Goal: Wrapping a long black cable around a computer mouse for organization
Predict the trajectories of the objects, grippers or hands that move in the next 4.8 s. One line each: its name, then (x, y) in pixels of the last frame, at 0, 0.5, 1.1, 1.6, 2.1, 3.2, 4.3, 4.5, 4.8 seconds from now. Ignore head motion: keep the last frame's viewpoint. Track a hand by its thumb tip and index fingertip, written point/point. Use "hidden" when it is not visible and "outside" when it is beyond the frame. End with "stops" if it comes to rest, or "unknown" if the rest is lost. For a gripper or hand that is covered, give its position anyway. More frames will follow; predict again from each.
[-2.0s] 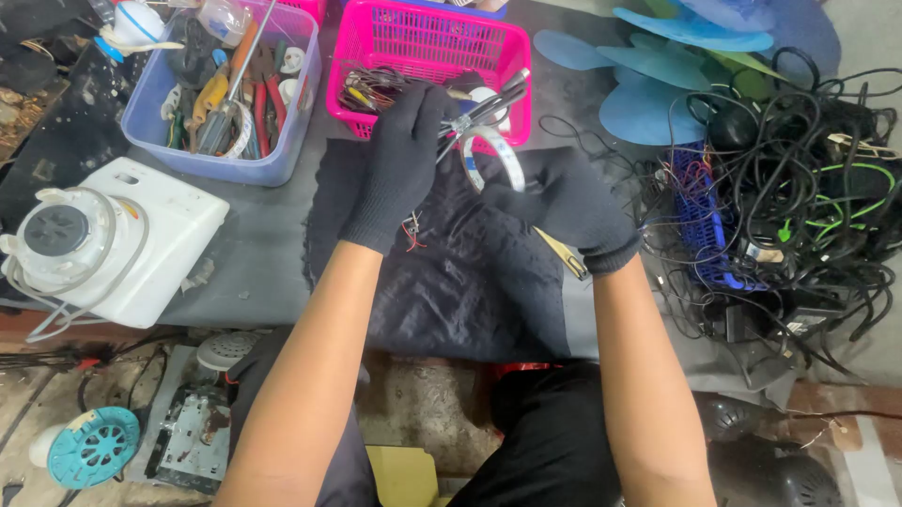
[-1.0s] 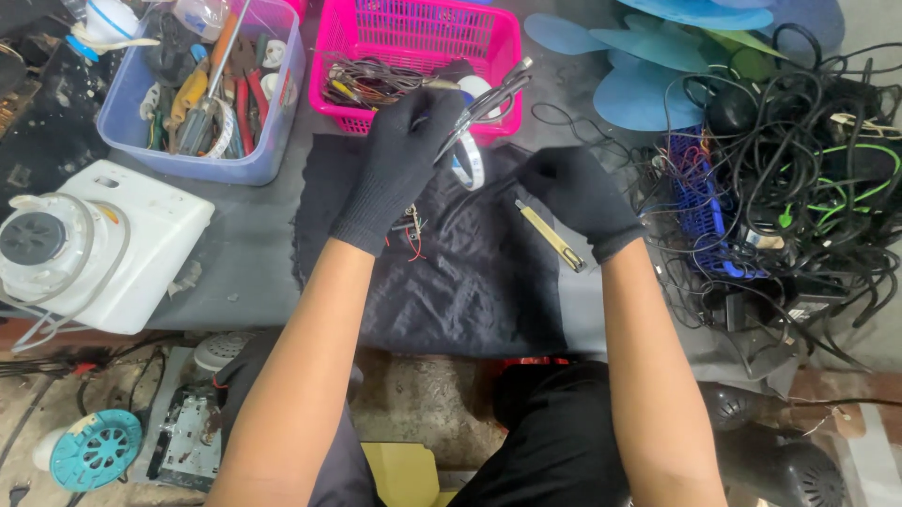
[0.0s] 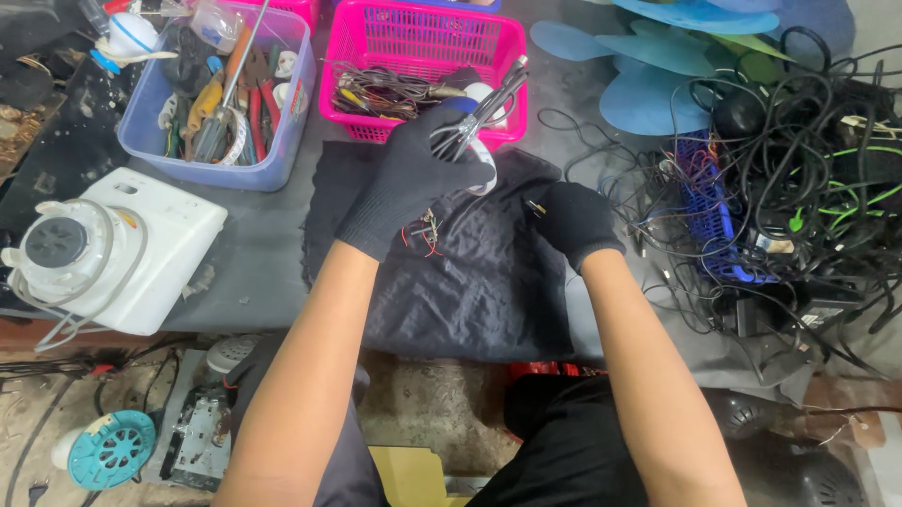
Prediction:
bundled dark cable with circuit board: (475, 121) (475, 120) (471, 115) (467, 114) (457, 106) (467, 117) (470, 122) stops
white tape roll: (478, 169) (479, 168) (482, 162) (479, 160) (463, 164) (470, 181) (467, 186) (467, 187) (462, 194)
yellow utility knife: (540, 211) (554, 180) (543, 171) (515, 165) (492, 173) (527, 140) (499, 158) (498, 159) (505, 152)
left hand: (492, 172)/(476, 123) (488, 166)/(474, 122) (490, 162)/(474, 111) (486, 156)/(466, 104) (480, 147)/(454, 101) (481, 162)/(462, 106) (483, 172)/(470, 107) (483, 173)/(474, 109) (479, 181)/(471, 113)
right hand: (534, 213)/(550, 212) (555, 193)/(566, 185) (534, 155)/(537, 137) (508, 154)/(503, 147) (474, 173)/(477, 141) (529, 149)/(527, 181) (509, 178)/(513, 156) (506, 176)/(511, 159) (510, 171)/(515, 148)

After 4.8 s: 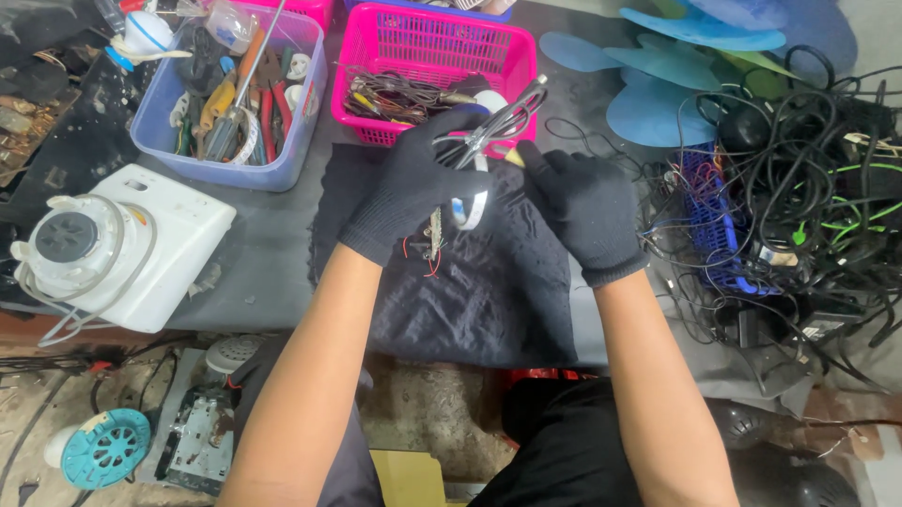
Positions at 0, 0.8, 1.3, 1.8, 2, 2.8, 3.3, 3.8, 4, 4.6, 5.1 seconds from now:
bundled dark cable with circuit board: (485, 132) (455, 106) (458, 109) (444, 109) (441, 106) (440, 107) (439, 105) (435, 104) (426, 100) (469, 140) (454, 120)
white tape roll: (469, 199) (392, 280) (392, 280) (392, 280) (392, 280) (392, 280) (391, 281) (418, 253) (451, 210) (485, 178) (488, 157)
yellow utility knife: (517, 158) (533, 179) (525, 196) (515, 215) stops
left hand: (489, 186)/(484, 119) (466, 142)/(456, 113) (455, 150)/(460, 114) (445, 151)/(439, 103) (444, 149)/(438, 100) (437, 153)/(441, 110) (435, 151)/(441, 110) (432, 147)/(438, 109) (438, 125)/(432, 134) (467, 176)/(462, 151) (463, 161)/(454, 130)
right hand: (521, 177)/(526, 154) (528, 187)/(516, 159) (501, 182)/(501, 185) (393, 259)/(410, 252) (401, 258)/(416, 253) (424, 245)/(429, 245) (403, 271)/(427, 268) (431, 240)/(458, 242) (473, 194)/(491, 204) (516, 164)/(528, 167) (495, 161)/(506, 159)

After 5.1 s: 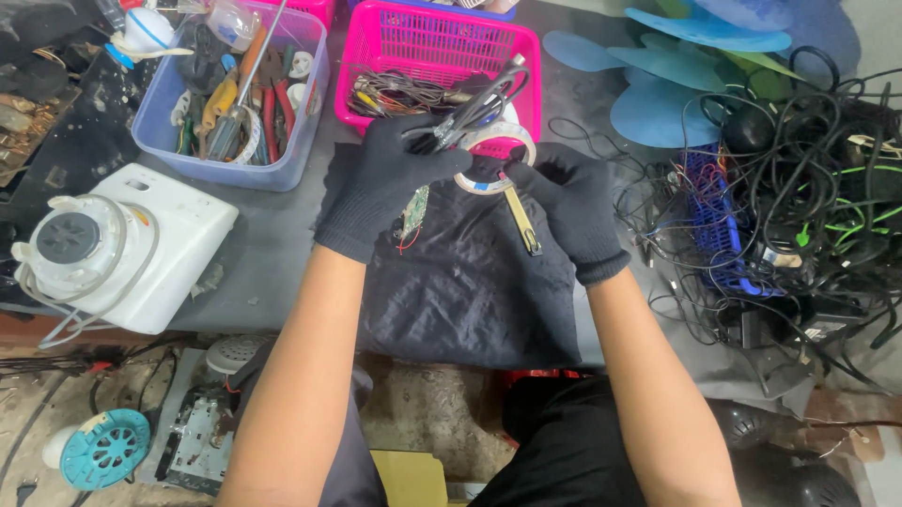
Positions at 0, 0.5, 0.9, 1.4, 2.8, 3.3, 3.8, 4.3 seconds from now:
bundled dark cable with circuit board: (461, 121) (467, 130) (453, 113) (444, 103) (486, 142) (480, 137) (478, 135) (483, 142)
white tape roll: (495, 158) (496, 164) (498, 152) (504, 149) (512, 163) (506, 160) (496, 136) (487, 135)
left hand: (469, 162)/(461, 130) (487, 172)/(471, 128) (464, 140)/(457, 121) (453, 126)/(450, 144) (493, 171)/(490, 141) (484, 173)/(479, 145) (490, 168)/(477, 133) (484, 180)/(479, 144)
right hand: (502, 162)/(512, 160) (501, 162)/(504, 165) (512, 152)/(518, 157) (529, 157)/(525, 163) (495, 165)/(520, 138) (505, 154)/(518, 135) (518, 152)/(530, 152) (515, 156)/(525, 160)

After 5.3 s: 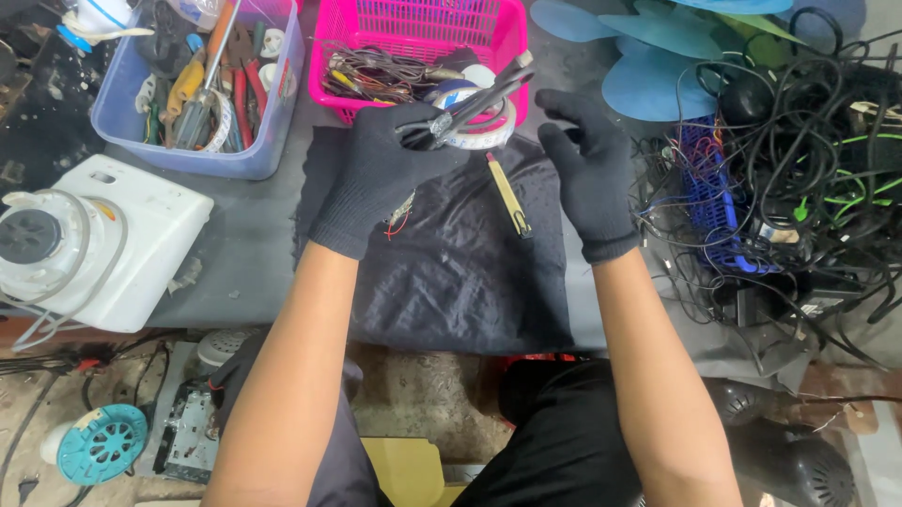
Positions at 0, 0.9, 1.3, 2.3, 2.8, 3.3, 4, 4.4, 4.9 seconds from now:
bundled dark cable with circuit board: (454, 118) (470, 118) (476, 121) (497, 135) (501, 119) (495, 109) (498, 107) (487, 95) (460, 69)
white tape roll: (478, 120) (593, 108) (564, 121) (571, 124) stops
left hand: (461, 149)/(440, 153) (469, 157)/(468, 110) (480, 158)/(474, 107) (486, 178)/(487, 118) (491, 173)/(508, 117) (479, 140)/(486, 134) (479, 134)/(485, 140) (437, 96)/(446, 117) (428, 93)/(442, 113)
right hand: (548, 129)/(540, 97) (566, 132)/(590, 125) (548, 138)/(558, 132) (439, 164)/(451, 114) (463, 142)/(485, 117) (449, 123)/(464, 104) (459, 103)/(461, 109) (477, 89)/(484, 77) (469, 103)/(470, 85)

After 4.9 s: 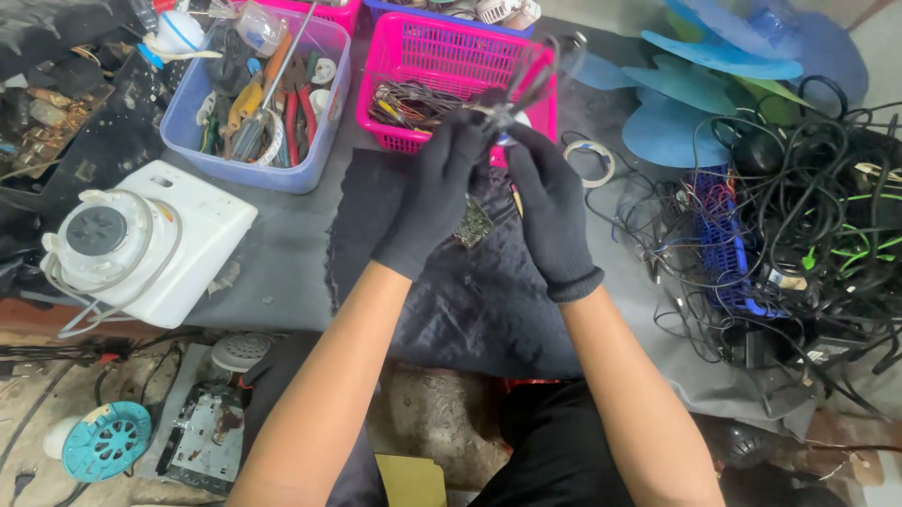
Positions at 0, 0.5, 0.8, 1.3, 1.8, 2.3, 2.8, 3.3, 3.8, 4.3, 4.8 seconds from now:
bundled dark cable with circuit board: (507, 110) (576, 102) (473, 26) (423, 78) (440, 85) (453, 86) (458, 85) (451, 87) (456, 89) (482, 91) (433, 86)
left hand: (477, 129)/(487, 146) (502, 157)/(503, 110) (431, 107)/(426, 67) (415, 114)/(424, 69) (427, 107)/(426, 77) (450, 119)/(446, 87) (442, 125)/(454, 80) (450, 121)/(440, 96) (449, 122)/(446, 90) (461, 124)/(465, 86) (553, 187)/(574, 149)
right hand: (514, 140)/(514, 124) (554, 111)/(541, 107) (492, 53)/(491, 34) (439, 86)/(439, 71) (488, 81)/(499, 63) (491, 90)/(493, 87) (487, 96)/(496, 107) (477, 102)/(486, 70) (466, 118)/(476, 75) (497, 122)/(515, 79) (565, 162)/(565, 137)

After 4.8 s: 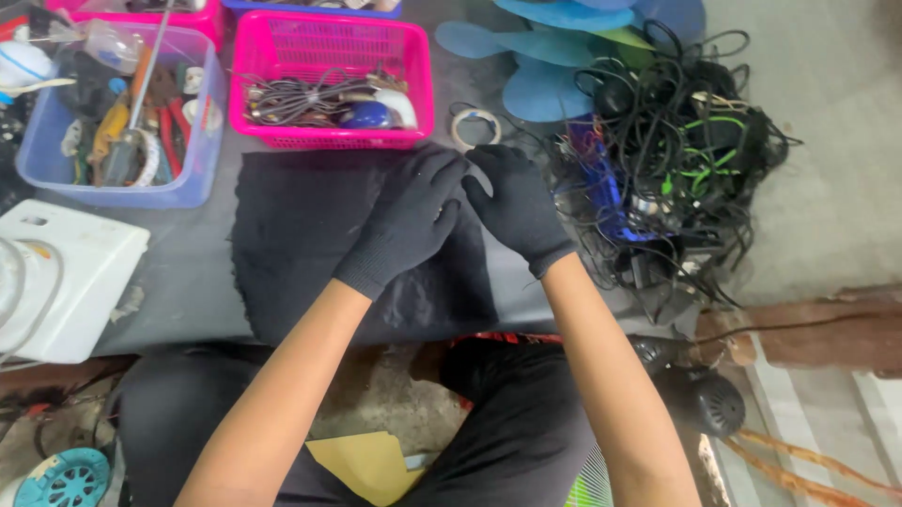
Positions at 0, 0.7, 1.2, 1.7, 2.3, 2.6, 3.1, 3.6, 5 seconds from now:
black wired computer mouse: (612, 93) (642, 120) (686, 102) (756, 108) (639, 145) (630, 171) (665, 169) (665, 148) (654, 146)
left hand: (455, 203)/(468, 165) (568, 255)/(574, 232) (566, 226)/(569, 218) (649, 181)/(629, 131) (632, 168)/(612, 102) (623, 188)/(596, 116) (652, 188)/(640, 147) (671, 139)/(673, 128) (575, 180)/(591, 89)
right hand: (463, 178)/(460, 152) (615, 125)/(620, 137) (679, 97)/(668, 104) (764, 136)/(756, 106) (660, 164)/(674, 129) (736, 140)/(711, 176) (717, 157)/(701, 151) (694, 172)/(687, 163) (671, 159)/(655, 162)

